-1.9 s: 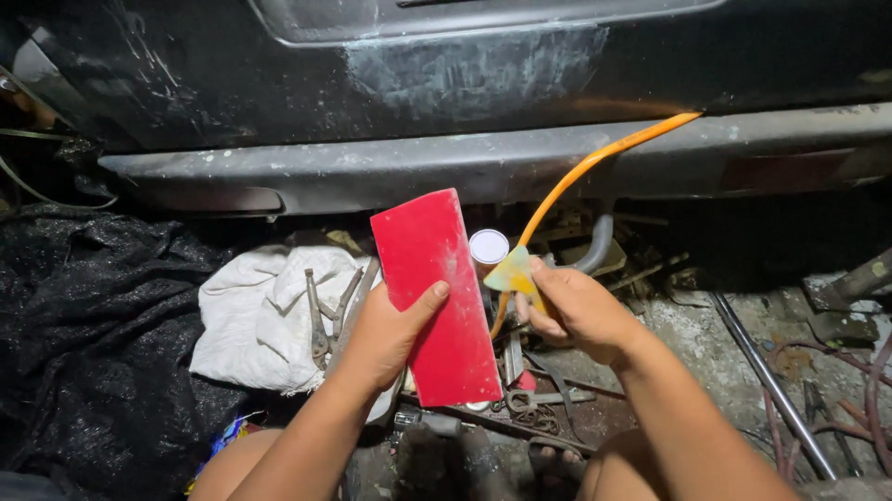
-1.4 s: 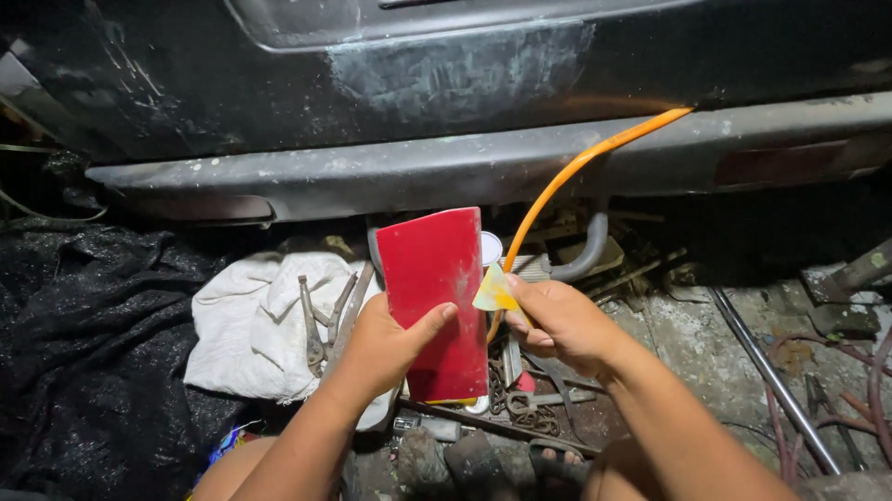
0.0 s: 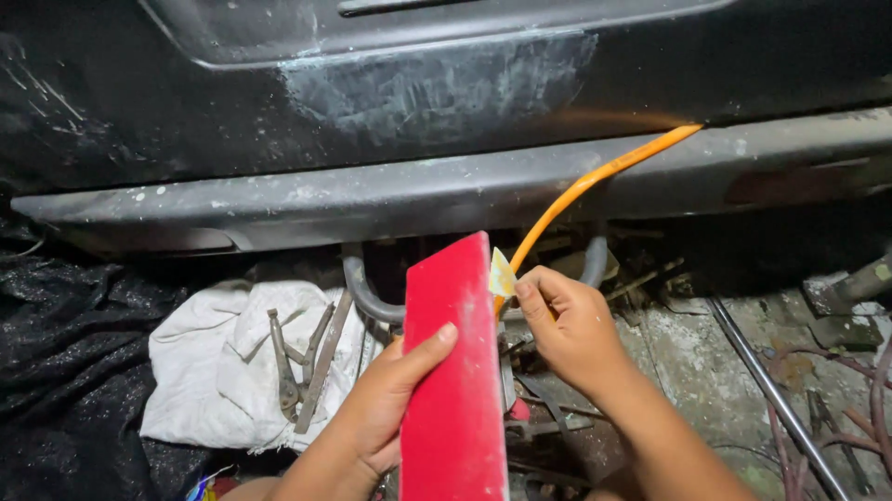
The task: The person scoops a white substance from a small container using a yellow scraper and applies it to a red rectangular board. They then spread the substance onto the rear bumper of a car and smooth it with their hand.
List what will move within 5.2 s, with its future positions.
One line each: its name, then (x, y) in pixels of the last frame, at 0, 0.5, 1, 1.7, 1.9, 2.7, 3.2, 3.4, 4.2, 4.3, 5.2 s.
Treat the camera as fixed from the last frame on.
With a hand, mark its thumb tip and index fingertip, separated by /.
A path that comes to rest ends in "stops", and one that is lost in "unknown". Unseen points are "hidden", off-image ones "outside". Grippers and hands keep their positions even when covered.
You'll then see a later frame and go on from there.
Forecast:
red rectangular board: (453, 376) (395, 296) (426, 288) (342, 287) (332, 297) (371, 351) (404, 386) (420, 402) (406, 389) (419, 402) (429, 391)
yellow plastic scraper: (511, 284) (528, 228) (460, 257) (486, 297) (471, 349) (466, 347) (475, 312) (481, 304) (498, 291) (510, 279) (510, 307)
left hand: (451, 332)/(471, 336) (370, 279)/(376, 271) (406, 263)/(416, 256) (363, 283)/(346, 280) (360, 299)/(346, 294) (404, 367)/(400, 357) (412, 396)/(421, 385) (425, 415)/(410, 428) (411, 366)/(398, 332) (431, 375)/(419, 337) (442, 366)/(435, 328)
right hand: (519, 285)/(523, 314) (536, 243)/(522, 237) (473, 276)/(448, 237) (509, 301)/(497, 322) (489, 346)/(486, 368) (487, 351)/(485, 373) (485, 318)/(496, 352) (492, 312)/(505, 348) (538, 323)/(506, 290) (548, 321)/(519, 284) (552, 350)/(521, 311)

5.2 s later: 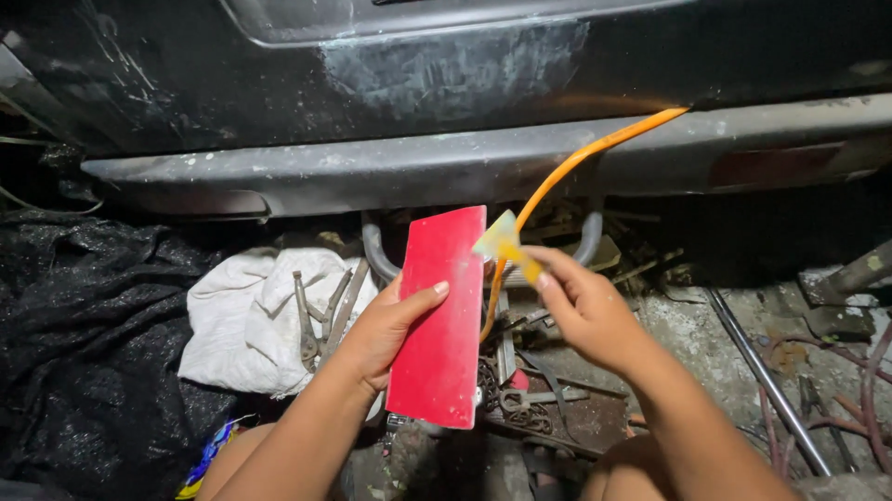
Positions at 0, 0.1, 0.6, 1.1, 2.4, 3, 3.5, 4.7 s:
red rectangular board: (438, 316) (438, 316) (422, 297) (433, 321) (387, 325) (405, 312) (417, 294) (471, 280)
yellow plastic scraper: (509, 249) (504, 269) (504, 354) (505, 344) (457, 241) (462, 218) (487, 222) (532, 281)
left hand: (450, 292)/(444, 267) (453, 290)/(447, 269) (427, 270)/(423, 256) (443, 301)/(446, 290) (390, 285)/(414, 294) (419, 262)/(435, 295) (423, 255)/(444, 283) (486, 308)/(475, 292)
right hand: (543, 285)/(518, 255) (543, 297)/(515, 269) (543, 343)/(503, 341) (529, 339)/(509, 349) (484, 281)/(465, 236) (478, 259)/(464, 214) (517, 251)/(491, 211) (553, 281)/(547, 304)

